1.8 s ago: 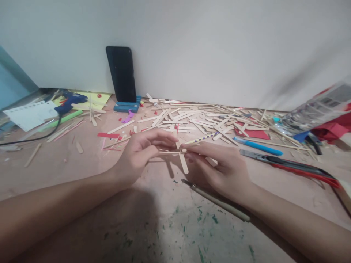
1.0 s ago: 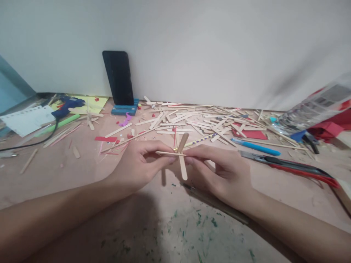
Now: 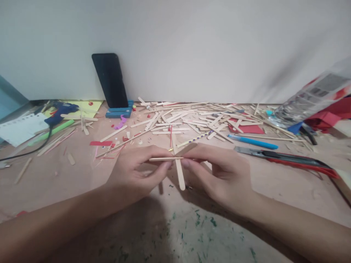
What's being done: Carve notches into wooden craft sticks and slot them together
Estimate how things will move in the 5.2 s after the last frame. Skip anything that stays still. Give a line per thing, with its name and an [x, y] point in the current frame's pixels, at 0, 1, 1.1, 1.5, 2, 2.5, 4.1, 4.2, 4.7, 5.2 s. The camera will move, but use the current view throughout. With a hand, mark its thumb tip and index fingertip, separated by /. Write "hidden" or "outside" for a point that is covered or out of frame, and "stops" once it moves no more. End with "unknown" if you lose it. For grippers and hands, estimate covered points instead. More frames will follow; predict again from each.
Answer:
crossed pair of wooden craft sticks: [179, 164] [175, 160] [177, 159] [179, 163] [179, 163] [181, 167] [182, 151] [182, 153] [179, 167] [181, 183]
notched wooden craft stick: [166, 159] [172, 156] [171, 156] [170, 159] [173, 163] [172, 161] [179, 173] [179, 178] [177, 196] [170, 207]
left hand: [166, 161]/[174, 160] [166, 160]/[170, 163] [166, 159]/[169, 165] [169, 161]/[173, 167] [169, 162]/[173, 165] [170, 166]/[176, 172] [174, 168]/[175, 164] [164, 154]/[169, 150] [171, 166]/[171, 175] unknown
right hand: [183, 160]/[177, 165] [162, 197]/[173, 180] [158, 201]/[173, 179] [166, 201]/[185, 191] [163, 200]/[185, 190] [168, 206]/[189, 198] [179, 162]/[186, 176] [178, 164]/[185, 179] [179, 180]/[178, 192] [176, 191]/[181, 207]

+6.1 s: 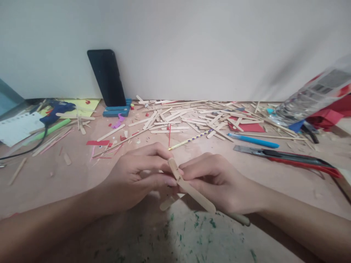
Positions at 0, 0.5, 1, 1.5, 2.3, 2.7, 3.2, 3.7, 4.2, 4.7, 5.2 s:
crossed pair of wooden craft sticks: [180, 180] [181, 180] [181, 182] [180, 182] [179, 174] [177, 171] [174, 166] [171, 164] [165, 151] [160, 145] [161, 145]
notched wooden craft stick: [169, 202] [168, 203] [167, 203] [175, 208] [180, 212] [172, 216] [173, 211] [168, 207] [157, 192] [160, 179] [164, 170]
left hand: [178, 178]/[180, 182] [179, 182]/[182, 184] [179, 183]/[182, 184] [176, 181]/[180, 182] [173, 175]/[181, 177] [174, 170]/[178, 173] [167, 166]/[173, 179] [162, 162]/[166, 177] [158, 153]/[162, 162] [155, 146]/[161, 154] [158, 147]/[161, 156]
right hand: [177, 187]/[178, 203] [176, 194]/[179, 203] [179, 187]/[180, 208] [181, 187]/[193, 205] [175, 189]/[186, 204] [170, 190]/[181, 207] [169, 184]/[183, 201] [166, 187]/[177, 204] [165, 201]/[181, 196] [165, 188]/[172, 196] [176, 171]/[176, 178]

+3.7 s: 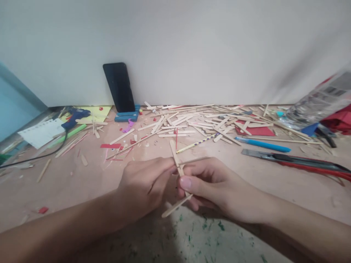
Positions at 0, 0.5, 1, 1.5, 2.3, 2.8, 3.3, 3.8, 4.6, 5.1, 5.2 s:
crossed pair of wooden craft sticks: [179, 167] [173, 154] [169, 148] [169, 148] [167, 147] [170, 150] [165, 139] [171, 148] [172, 165] [174, 160] [170, 161]
notched wooden craft stick: [177, 206] [167, 192] [169, 181] [172, 172] [172, 168] [171, 174] [162, 185] [170, 173] [163, 195] [164, 179] [164, 179]
left hand: [171, 164]/[174, 179] [166, 156]/[170, 164] [164, 150]/[169, 158] [166, 151]/[169, 159] [166, 151]/[170, 161] [167, 154]/[172, 165] [167, 148]/[167, 147] [169, 154]/[170, 155] [170, 145]/[168, 150] [182, 150]/[173, 155] [178, 148]/[173, 151]
right hand: [176, 187]/[186, 204] [174, 201]/[189, 197] [174, 189]/[180, 198] [184, 173]/[184, 179] [192, 167]/[183, 166] [195, 168]/[183, 170] [196, 175]/[183, 180] [197, 173]/[180, 160] [194, 186]/[175, 190] [189, 170]/[179, 179] [188, 171]/[179, 180]

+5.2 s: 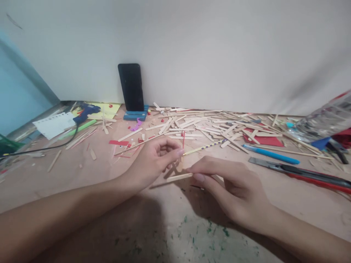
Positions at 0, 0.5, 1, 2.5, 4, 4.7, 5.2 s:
crossed pair of wooden craft sticks: [179, 163] [184, 164] [196, 185] [178, 158] [188, 182] [196, 193] [205, 206]
notched wooden craft stick: [173, 180] [181, 169] [184, 166] [175, 181] [182, 184] [193, 192] [202, 207]
left hand: [188, 150]/[182, 153] [190, 157]/[191, 147] [197, 173]/[209, 168] [174, 146]/[176, 141] [189, 171]/[188, 179] [189, 196]/[190, 202] [199, 206]/[195, 228]
right hand: [197, 174]/[188, 182] [198, 168]/[190, 176] [196, 166]/[189, 171] [199, 176]/[190, 177] [192, 174]/[193, 186] [192, 178]/[191, 175] [197, 180]/[198, 187]

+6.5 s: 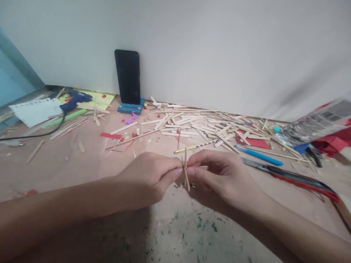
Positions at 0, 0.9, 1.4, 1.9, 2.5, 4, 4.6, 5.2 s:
crossed pair of wooden craft sticks: [185, 171] [187, 162] [186, 160] [185, 163] [181, 171] [177, 159] [179, 156] [181, 154]
notched wooden craft stick: [186, 167] [186, 166] [187, 163] [183, 163] [181, 167] [185, 154] [184, 155] [184, 157]
left hand: [180, 170]/[174, 184] [180, 164]/[187, 165] [182, 165]/[184, 158] [178, 162]/[182, 162] [175, 169]/[176, 177] [182, 168]/[178, 151] [175, 165]/[171, 176] [175, 168]/[170, 180]
right hand: [182, 170]/[187, 173] [186, 165]/[187, 165] [187, 162]/[189, 163] [182, 169]/[183, 167] [188, 177]/[190, 188] [186, 163]/[185, 183] [184, 163]/[200, 189] [188, 160]/[201, 191]

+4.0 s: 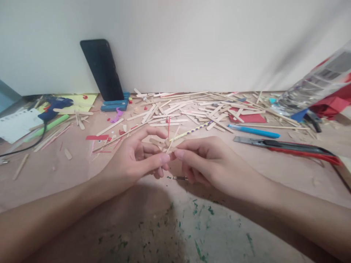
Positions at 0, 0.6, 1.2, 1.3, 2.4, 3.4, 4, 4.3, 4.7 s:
crossed pair of wooden craft sticks: [164, 149] [167, 146] [168, 144] [168, 142] [173, 154] [171, 158] [172, 155] [174, 158] [172, 154]
notched wooden craft stick: [171, 143] [172, 144] [171, 147] [172, 143] [173, 158] [172, 162] [172, 156] [173, 160] [166, 158]
left hand: [170, 157]/[166, 141] [164, 156]/[162, 168] [164, 159]/[162, 172] [164, 158]/[163, 171] [170, 155]/[174, 151] [167, 157]/[174, 160] [168, 154]/[173, 153] [166, 154]/[173, 158] [165, 149]/[165, 155]
right hand: [173, 152]/[174, 172] [172, 153]/[190, 176] [176, 148]/[190, 178] [175, 148]/[188, 179] [170, 157]/[194, 179] [170, 163]/[180, 177] [169, 162]/[184, 174] [171, 164]/[181, 177] [167, 167]/[177, 179]

